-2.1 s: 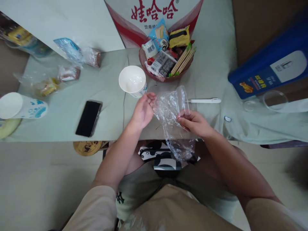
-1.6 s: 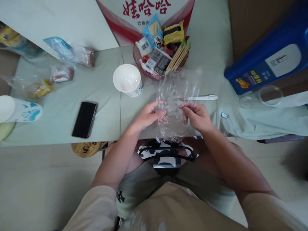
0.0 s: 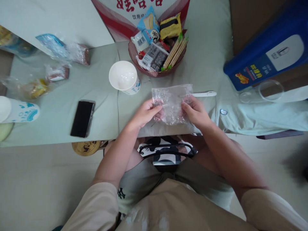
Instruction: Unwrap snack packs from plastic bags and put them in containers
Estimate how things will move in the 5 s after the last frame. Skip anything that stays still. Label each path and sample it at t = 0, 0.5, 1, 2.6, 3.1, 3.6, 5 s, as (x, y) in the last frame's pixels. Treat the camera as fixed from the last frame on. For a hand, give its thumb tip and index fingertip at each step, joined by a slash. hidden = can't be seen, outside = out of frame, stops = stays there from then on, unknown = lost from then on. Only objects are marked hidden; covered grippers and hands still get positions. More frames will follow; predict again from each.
brown snack pack: (82, 55) (82, 55) (82, 55) hidden (84, 54) hidden (159, 96)
clear plastic wrap: (79, 53) (79, 53) (79, 53) hidden (83, 50) hidden (161, 95)
left hand: (165, 108)/(162, 104) (160, 107)/(159, 102) (175, 109)/(173, 103) (115, 58)/(113, 59) (95, 63)/(86, 59) unknown
right hand: (178, 103)/(182, 106) (177, 106)/(185, 99) (173, 108)/(175, 110) (178, 107)/(179, 111) (171, 106)/(173, 111) (186, 103)/(183, 103) unknown

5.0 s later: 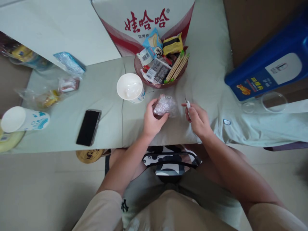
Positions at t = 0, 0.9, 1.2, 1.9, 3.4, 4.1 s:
brown snack pack: (163, 106) (160, 113) (157, 119) (169, 118) (178, 88) (161, 61)
clear plastic wrap: (165, 105) (162, 113) (155, 117) (160, 119) (114, 123) (120, 116)
left hand: (169, 113)/(158, 99) (155, 110)/(155, 109) (152, 108)/(150, 112) (141, 108)/(140, 100) (87, 104)/(90, 110) (102, 97)/(107, 101)

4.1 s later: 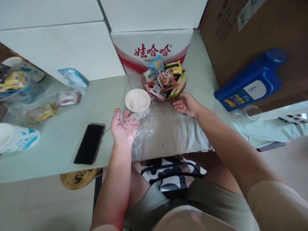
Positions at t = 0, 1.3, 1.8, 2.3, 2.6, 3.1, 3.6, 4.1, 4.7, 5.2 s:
clear plastic wrap: (140, 127) (148, 117) (149, 121) (157, 153) (174, 132) (172, 129) (175, 122) (179, 133) (179, 155) (186, 130)
left hand: (120, 110)/(120, 114) (131, 115)/(130, 119) (129, 115)/(130, 121) (141, 124)/(144, 122) (137, 122)/(143, 116) (147, 128)/(138, 120) (151, 133)/(150, 127) (149, 132)/(145, 133) (176, 137)/(170, 138) (171, 129)/(189, 132)

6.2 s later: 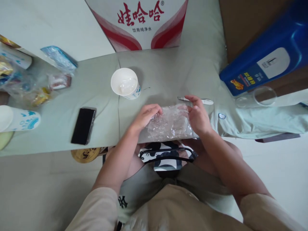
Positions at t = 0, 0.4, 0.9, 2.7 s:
clear plastic wrap: (169, 122) (168, 111) (170, 118) hidden
left hand: (162, 108)/(160, 115) (162, 111)/(159, 102) (154, 107)/(156, 112) (121, 77)/(123, 79)
right hand: (186, 108)/(183, 101) (175, 111)/(179, 99) (184, 108)/(183, 113) (169, 118)/(168, 117)

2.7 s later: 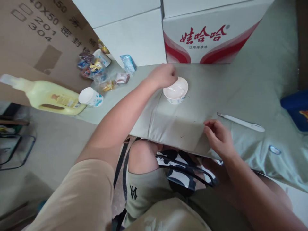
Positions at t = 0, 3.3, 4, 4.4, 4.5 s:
white utility knife: (242, 123) (242, 123) (242, 123) (242, 123) (235, 116)
red and blue snack packs: hidden (147, 76) (195, 121) (207, 120) (199, 109)
clear plastic wrap: hidden (147, 76) (196, 122) (207, 121) (202, 110)
left hand: (171, 81)/(172, 83) (160, 79)/(153, 79) (187, 118)/(192, 124) (205, 121)/(202, 117) (201, 114)/(194, 104)
right hand: (204, 128)/(203, 126) (198, 128)/(197, 132) (208, 131)/(214, 117) (210, 120)/(211, 119) (221, 117)/(221, 112)

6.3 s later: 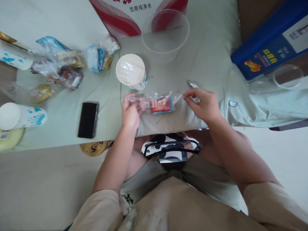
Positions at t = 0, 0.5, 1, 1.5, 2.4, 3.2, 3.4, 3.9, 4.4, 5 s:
red and blue snack packs: (161, 105) (159, 104) (160, 110) (162, 108) (177, 106) (175, 21) (165, 44) stops
clear plastic wrap: (153, 103) (161, 104) (152, 115) (160, 124) (154, 119) (144, 120) (138, 123) (157, 117) (160, 117) (154, 121)
left hand: (139, 100)/(133, 95) (148, 110)/(150, 109) (151, 120)/(154, 115) (158, 111)/(154, 103) (148, 95)/(150, 101) (141, 91)/(140, 99) (142, 91)/(139, 103) (149, 91)/(150, 97) (159, 113)/(157, 110) (148, 120)/(147, 112)
right hand: (185, 98)/(182, 98) (185, 97)/(182, 97) (173, 111)/(169, 108) (169, 125)/(163, 123) (164, 109)/(161, 110) (170, 7)/(174, 43) (159, 66)/(166, 49) (183, 96)/(181, 102) (182, 104)/(175, 103) (176, 106)/(173, 99)

